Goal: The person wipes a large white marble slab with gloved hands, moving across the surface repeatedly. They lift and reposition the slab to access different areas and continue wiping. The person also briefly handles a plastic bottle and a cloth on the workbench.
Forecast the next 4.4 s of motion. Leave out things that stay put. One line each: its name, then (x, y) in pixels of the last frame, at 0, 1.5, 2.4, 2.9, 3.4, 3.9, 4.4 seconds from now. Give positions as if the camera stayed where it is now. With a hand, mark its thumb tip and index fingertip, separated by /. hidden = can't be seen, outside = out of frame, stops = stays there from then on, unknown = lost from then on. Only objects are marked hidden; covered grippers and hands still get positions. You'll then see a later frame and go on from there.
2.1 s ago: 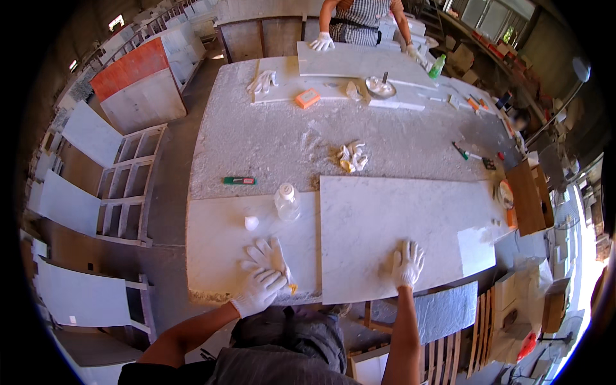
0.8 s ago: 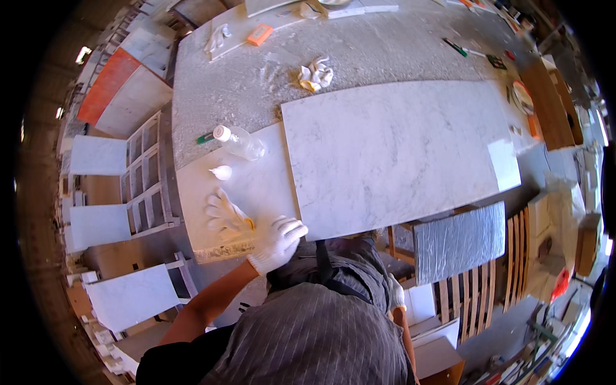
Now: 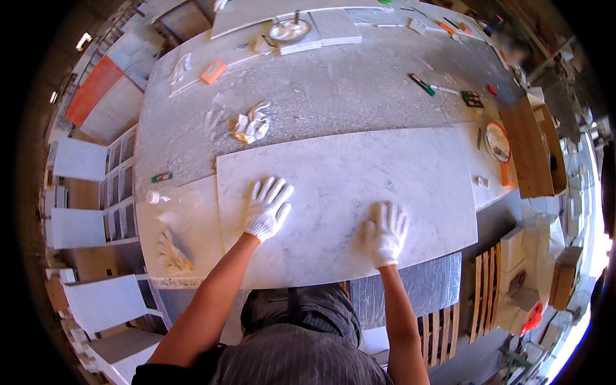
left hand: (288, 206)/(289, 188) (272, 201)/(274, 184) (275, 275)/(275, 255) (254, 292)/(252, 276) (253, 293)/(253, 280) (251, 291)/(253, 281) (245, 288)/(245, 278)
right hand: (369, 222)/(383, 205) (382, 283)/(387, 279) (366, 284)/(370, 277) (358, 278)/(363, 270) (350, 266)/(350, 265) (345, 268)/(349, 265) (387, 263)/(381, 260)

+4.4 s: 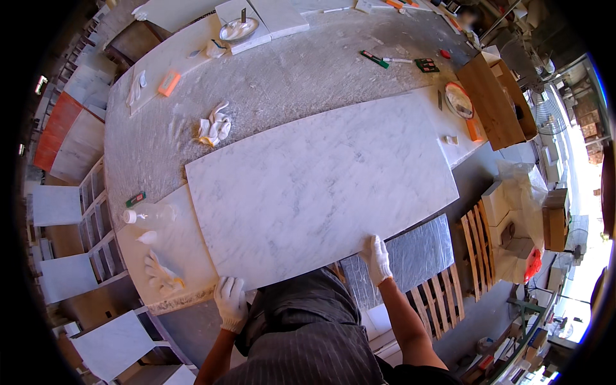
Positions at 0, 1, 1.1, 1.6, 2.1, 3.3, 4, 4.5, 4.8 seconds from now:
large white marble slab: (325, 188) (322, 189) (324, 190) (317, 188) (313, 181) (332, 216) (323, 221) (321, 224) (323, 229)
left hand: (241, 292)/(239, 281) (238, 283)/(233, 276) (237, 281)/(232, 273) (221, 300)/(221, 296) (249, 288)/(255, 286) (252, 319)/(258, 313) (265, 334)/(266, 332) (272, 343)/(272, 344) (272, 345)/(273, 345)
right hand: (375, 237)/(368, 236) (444, 194)/(434, 199) (445, 193)/(435, 198) (448, 198)/(433, 194) (425, 205)/(419, 201) (432, 231)/(423, 225) (445, 235)/(438, 233) (446, 237)/(441, 237) (452, 243)/(448, 242)

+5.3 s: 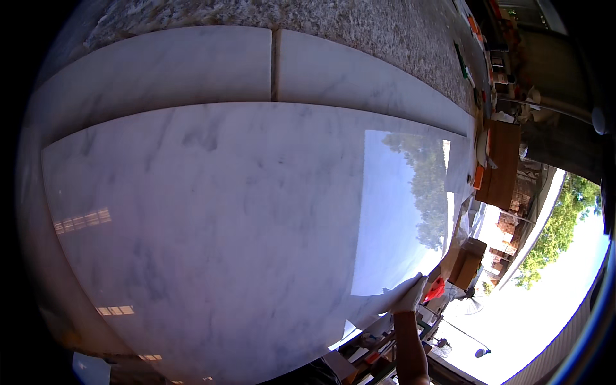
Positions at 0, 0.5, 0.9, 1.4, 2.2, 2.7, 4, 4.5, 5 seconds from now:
large white marble slab: (269, 226) (269, 244) (271, 250) (274, 250) (281, 229) (283, 231) (282, 222) (292, 216) (297, 214)
left hand: (206, 370)/(206, 369) (203, 368)/(204, 366) (200, 365)/(202, 362) (200, 368)/(201, 362) (200, 370)/(200, 362) (198, 378)/(199, 364) (193, 359)/(189, 345) (191, 353)/(186, 339) (193, 350)/(186, 335)
right hand: (426, 277)/(412, 271) (423, 275)/(405, 266) (423, 275)/(402, 267) (420, 277)/(399, 268) (414, 275)/(397, 265) (413, 275)/(397, 265) (413, 272)/(395, 263) (410, 276)/(394, 267) (407, 277)/(392, 267)

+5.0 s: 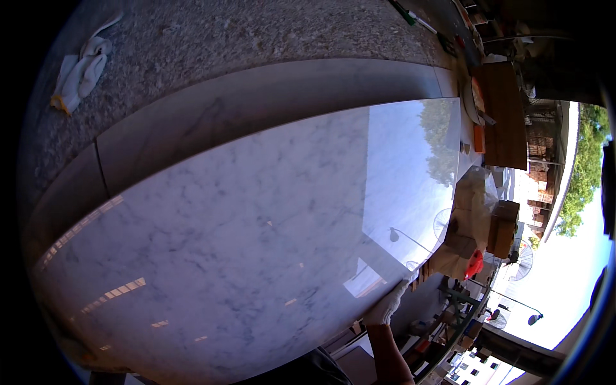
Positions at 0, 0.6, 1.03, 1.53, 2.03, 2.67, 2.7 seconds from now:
large white marble slab: (269, 236) (275, 226) (276, 226) (284, 222) (286, 223) (262, 247) (266, 248)
right hand: (407, 280)/(392, 270) (404, 283)/(389, 273) (400, 283)/(387, 274) (398, 286)/(385, 277) (396, 287)/(384, 277) (411, 272)/(400, 263) (412, 271)/(401, 262)

